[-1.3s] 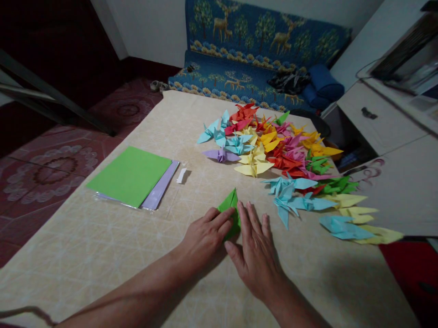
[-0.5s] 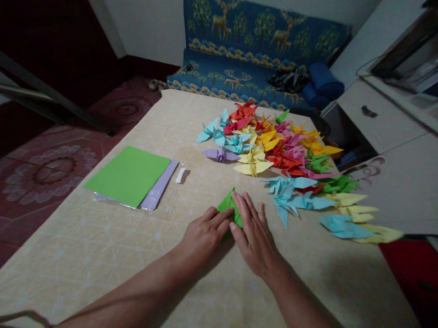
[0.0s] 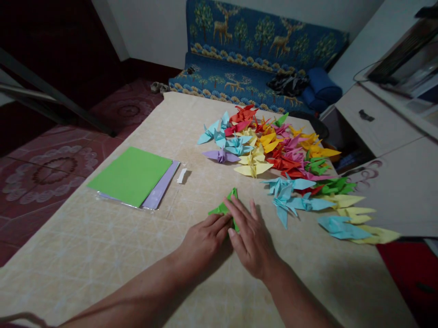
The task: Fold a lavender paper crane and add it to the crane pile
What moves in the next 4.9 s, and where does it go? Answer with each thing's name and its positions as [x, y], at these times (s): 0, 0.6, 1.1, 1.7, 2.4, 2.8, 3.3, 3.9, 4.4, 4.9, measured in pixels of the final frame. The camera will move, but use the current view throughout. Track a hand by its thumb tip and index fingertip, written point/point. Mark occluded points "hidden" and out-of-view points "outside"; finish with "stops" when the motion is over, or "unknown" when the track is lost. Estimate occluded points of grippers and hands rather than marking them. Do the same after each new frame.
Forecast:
partly folded green origami paper: [228, 210] [227, 217] [223, 218] [228, 222] [220, 222] [224, 228] [222, 228] [218, 239] [219, 246] [210, 250]
left hand: [228, 235]/[232, 227] [214, 269]/[229, 260] [213, 237]/[202, 213] [207, 227]/[217, 228] [216, 265]/[226, 242] [207, 257]/[213, 231] [204, 251]/[211, 232] [209, 257]/[215, 247] [192, 245]/[204, 253] [198, 210]/[205, 225]
right hand: [232, 227]/[227, 199] [249, 203]/[247, 186] [237, 210]/[237, 208] [259, 205]/[254, 199] [210, 266]/[222, 220] [245, 249]/[261, 214] [235, 243]/[238, 214] [233, 254]/[224, 237] [239, 238]/[227, 226] [241, 250]/[226, 248]

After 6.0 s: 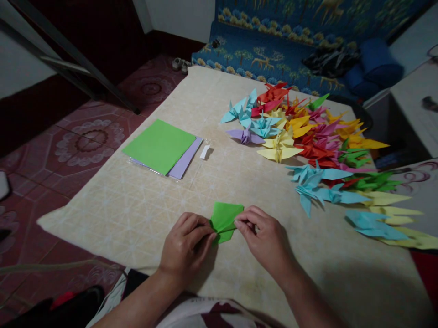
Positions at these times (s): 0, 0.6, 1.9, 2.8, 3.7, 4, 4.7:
partly folded green origami paper: [225, 221] [224, 221] [224, 220] [225, 223] [229, 232] [234, 227] [234, 224]
left hand: [212, 233]/[216, 234] [213, 230]/[214, 234] [210, 232]/[223, 230] [214, 226]/[212, 211] [252, 216]/[256, 213] [232, 227]/[228, 227] [222, 243]/[231, 240]
right hand: [239, 221]/[236, 224] [238, 219]/[239, 224] [238, 210]/[239, 213] [233, 227]/[235, 229] [255, 226]/[261, 216] [247, 208]/[254, 193] [264, 226]/[258, 220]

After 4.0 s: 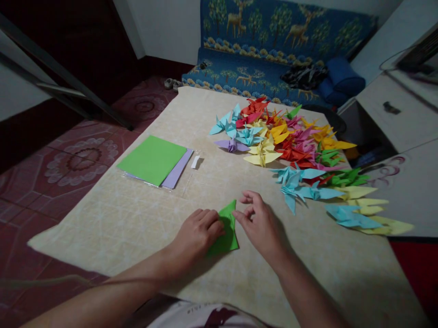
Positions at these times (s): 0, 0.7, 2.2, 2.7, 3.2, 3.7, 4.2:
left hand: [223, 231]/[220, 231] [214, 246]/[223, 243] [219, 238]/[223, 235] [216, 230]/[221, 231] [216, 227]/[219, 228] [215, 226]/[219, 228] [212, 225]/[211, 230]
right hand: [237, 211]/[242, 196] [253, 226]/[247, 221] [239, 232]/[235, 235] [238, 230]/[236, 234] [237, 229]/[236, 232] [238, 230]/[235, 233] [239, 230]/[237, 220]

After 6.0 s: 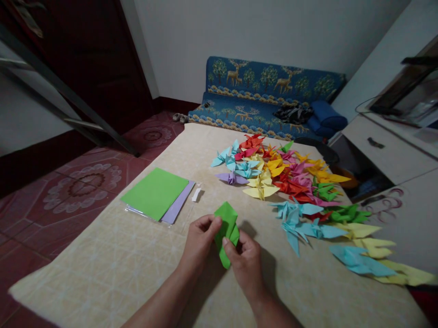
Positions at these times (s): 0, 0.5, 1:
partly folded green origami paper: [227, 232] [230, 244] [236, 241]
left hand: [224, 217]/[223, 229] [238, 236]/[232, 240] [245, 253]/[238, 242]
right hand: [223, 240]/[225, 245] [234, 230]/[236, 240] [246, 225]/[245, 241]

